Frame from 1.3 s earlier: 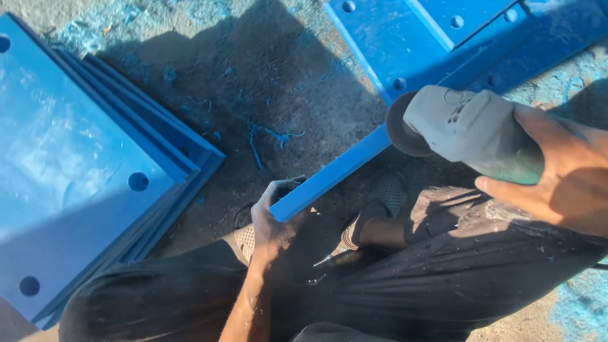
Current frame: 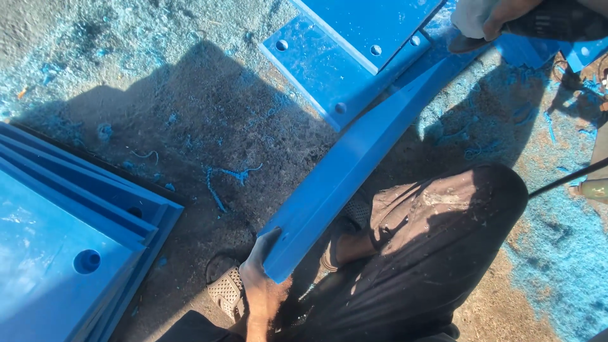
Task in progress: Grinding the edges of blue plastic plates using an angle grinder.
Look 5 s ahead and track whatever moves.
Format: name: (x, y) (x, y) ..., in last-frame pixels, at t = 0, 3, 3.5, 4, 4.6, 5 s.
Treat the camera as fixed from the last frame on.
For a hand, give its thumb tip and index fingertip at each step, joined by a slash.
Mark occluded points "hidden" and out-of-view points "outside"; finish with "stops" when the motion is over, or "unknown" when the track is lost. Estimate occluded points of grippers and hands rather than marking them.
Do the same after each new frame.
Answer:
blue plastic plate with corner holes: (359, 160) (383, 149) (402, 171) (305, 191) (358, 177) (346, 176)
grey and green angle grinder: hidden hidden hidden hidden (542, 106) (478, 136)
left hand: (288, 254)/(275, 229) (320, 256)/(288, 254) (420, 133)/(394, 79) (347, 127)/(307, 76) (277, 227)/(213, 202) (283, 238)/(244, 217)

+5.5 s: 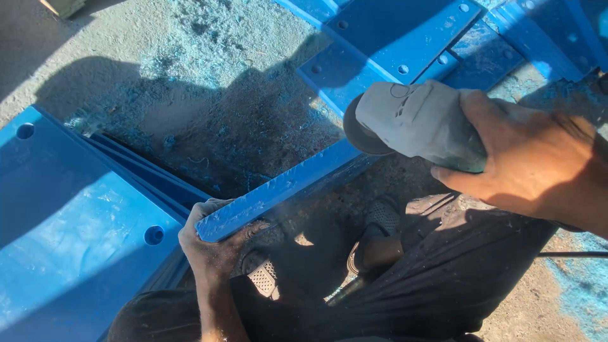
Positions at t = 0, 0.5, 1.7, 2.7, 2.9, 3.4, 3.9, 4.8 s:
blue plastic plate with corner holes: (323, 169) (327, 167) (334, 168) (339, 162) (332, 165) (289, 182) (223, 213) (225, 217)
grey and green angle grinder: (447, 131) (460, 119) (526, 110) (547, 102) (522, 100) (395, 125) (313, 162) (300, 172)
left hand: (261, 222)/(232, 207) (263, 221)/(231, 209) (261, 221)/(232, 210) (260, 221)/(229, 207) (264, 217)/(235, 198) (261, 213)/(236, 204) (252, 217)/(225, 196) (256, 218)/(231, 194)
right hand: (452, 166)/(481, 103) (453, 166)/(482, 95) (504, 152)/(538, 96) (522, 144)/(547, 95) (502, 149)/(519, 90) (404, 180)/(385, 118) (332, 209)/(308, 145) (321, 215)/(291, 145)

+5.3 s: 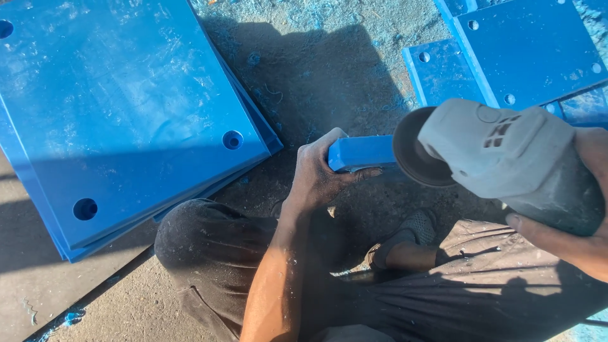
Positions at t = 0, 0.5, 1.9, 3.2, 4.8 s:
blue plastic plate with corner holes: (375, 153) (384, 151) (432, 156) (443, 155) (478, 154)
grey and green angle grinder: (527, 166) (530, 172) (580, 176) outside (560, 95)
right hand: (506, 221)/(523, 156) (516, 225)/(532, 167) (547, 224)/(600, 171) (583, 237)/outside (563, 126)/(559, 76)

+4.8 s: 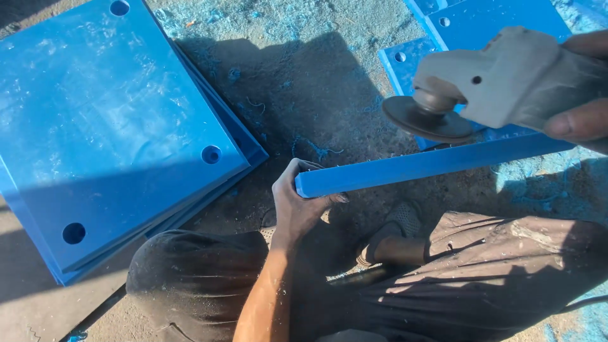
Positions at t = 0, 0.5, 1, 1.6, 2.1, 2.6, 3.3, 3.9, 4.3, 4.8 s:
blue plastic plate with corner holes: (442, 161) (434, 169) (407, 170) (402, 183) (466, 148) (391, 165) (424, 169) (380, 160) (395, 165) (415, 163)
grey and green angle grinder: (532, 85) (601, 86) outside (596, 257) (593, 252) (597, 273) (563, 256) (416, 137) (429, 149) outside
left hand: (348, 194)/(320, 177) (346, 199)/(318, 173) (316, 186)/(306, 182) (307, 200)/(285, 184) (452, 124)/(416, 94) (489, 160)/(497, 124) (327, 181)/(302, 153) (334, 155)/(318, 135) (329, 158)/(316, 144) (322, 162)/(310, 152)

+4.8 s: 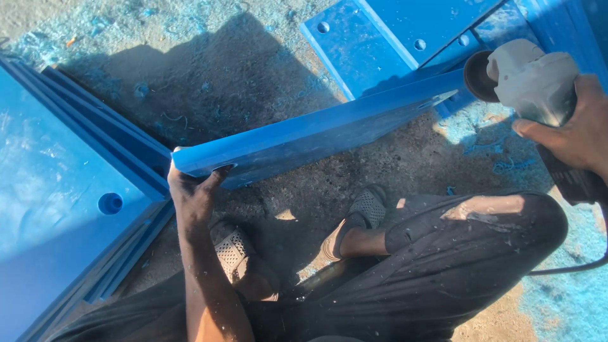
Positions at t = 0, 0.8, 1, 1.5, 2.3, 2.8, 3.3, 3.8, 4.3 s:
blue plastic plate with corner holes: (328, 138) (345, 138) (362, 128) (302, 131) (328, 133) (369, 102) (328, 131) (325, 144) (343, 137)
grey and green angle grinder: (546, 105) (518, 163) (526, 156) (514, 164) (500, 97) (292, 158) (494, 65) (397, 161) (606, 100)
left hand: (229, 166)/(213, 160) (261, 186)/(215, 178) (304, 149)/(243, 131) (397, 102)/(409, 27) (254, 182)/(214, 166) (252, 166)/(217, 141) (266, 174)/(228, 166) (258, 170)/(226, 165) (262, 179)/(229, 172)
right hand: (519, 128)/(560, 94) (527, 173)/(493, 173) (556, 152)/(510, 136) (527, 161)/(493, 164) (477, 149)/(478, 121) (326, 212)/(323, 111) (447, 154)/(458, 100) (388, 210)/(413, 123) (562, 127)/outside

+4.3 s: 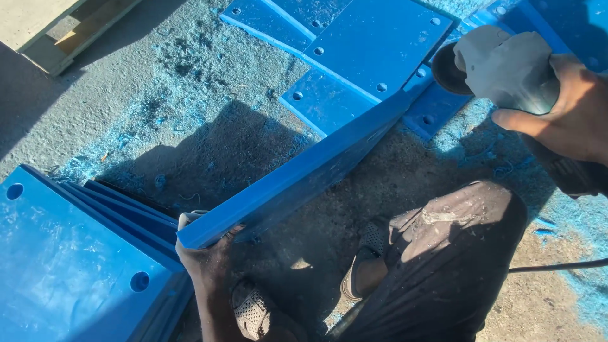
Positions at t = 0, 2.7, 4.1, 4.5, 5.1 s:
blue plastic plate with corner holes: (309, 173) (315, 167) (238, 201) (246, 194) (259, 185)
left hand: (243, 222)/(216, 222) (241, 214)/(219, 226) (351, 215)/(313, 158) unknown

